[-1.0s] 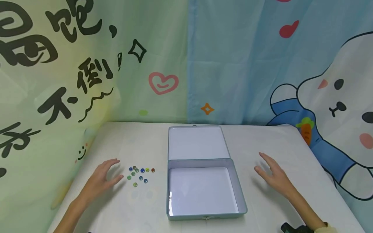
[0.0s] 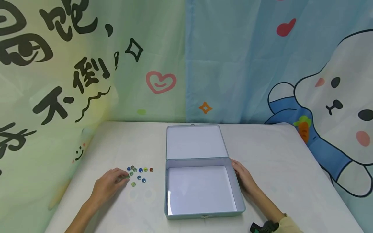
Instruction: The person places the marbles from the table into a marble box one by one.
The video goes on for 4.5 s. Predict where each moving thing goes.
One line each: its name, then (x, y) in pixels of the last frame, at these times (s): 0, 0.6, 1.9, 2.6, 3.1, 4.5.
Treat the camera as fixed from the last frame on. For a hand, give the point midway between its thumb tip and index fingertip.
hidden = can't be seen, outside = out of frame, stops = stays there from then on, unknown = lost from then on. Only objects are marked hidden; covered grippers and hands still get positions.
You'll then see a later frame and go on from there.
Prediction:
green glass marble: (127, 177) (128, 174) (168, 170) (207, 181) hidden hidden
left hand: (134, 177) (136, 174) (174, 170) (211, 180) (227, 190) (232, 190)

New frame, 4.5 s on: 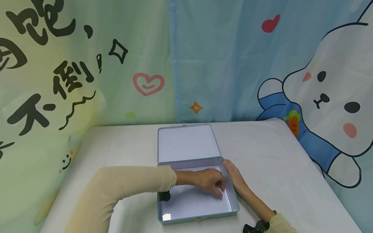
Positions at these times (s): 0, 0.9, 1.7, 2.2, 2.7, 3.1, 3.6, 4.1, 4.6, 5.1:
blue glass marble: (119, 174) (119, 174) (119, 174) (119, 174) (120, 175) (120, 175) (119, 174) (125, 172) (137, 170) (158, 164)
left hand: (225, 190) (196, 163) (121, 169) (125, 172) (127, 173) (127, 174) (125, 172) (131, 171) (142, 170) (163, 165)

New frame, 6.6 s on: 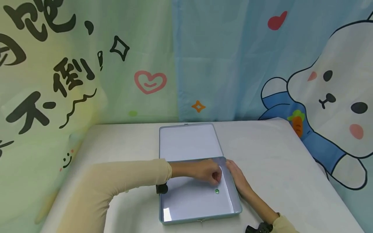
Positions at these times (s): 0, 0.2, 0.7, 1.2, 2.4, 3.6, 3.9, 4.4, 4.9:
yellow-green glass marble: (126, 190) (126, 190) (126, 190) (126, 190) (126, 190) (126, 190) (126, 191) (132, 183) (143, 177)
left hand: (220, 180) (222, 181) (223, 182) (223, 178) (128, 182) (133, 189) (132, 190) (138, 182) (149, 178)

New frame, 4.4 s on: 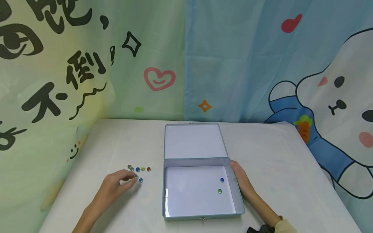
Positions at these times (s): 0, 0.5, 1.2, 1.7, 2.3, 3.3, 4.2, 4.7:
yellow-green glass marble: (137, 178) (149, 173) (173, 171) (209, 166) hidden hidden (220, 174) (220, 174)
left hand: (143, 178) (154, 174) (177, 172) (212, 168) (225, 172) (226, 172) (191, 146) (141, 161)

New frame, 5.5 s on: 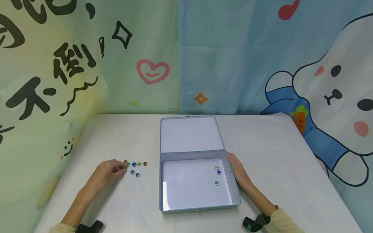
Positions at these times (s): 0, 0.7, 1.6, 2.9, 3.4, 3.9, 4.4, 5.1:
green glass marble: (125, 167) (125, 167) (156, 159) hidden hidden hidden (214, 181) (214, 181)
left hand: (132, 168) (132, 169) (162, 160) (218, 176) (218, 177) (218, 177) (206, 147) (140, 145)

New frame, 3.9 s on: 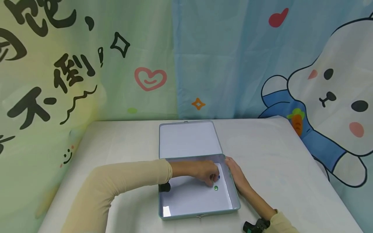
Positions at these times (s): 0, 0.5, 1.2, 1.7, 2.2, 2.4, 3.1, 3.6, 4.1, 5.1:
brown-green glass marble: (124, 168) (124, 168) (124, 168) (124, 168) (124, 167) (124, 166) (125, 161) (137, 157) (168, 159) (208, 171)
left hand: (217, 181) (203, 151) (138, 150) (129, 164) (131, 168) (130, 167) (131, 162) (144, 157) (172, 159) (211, 172)

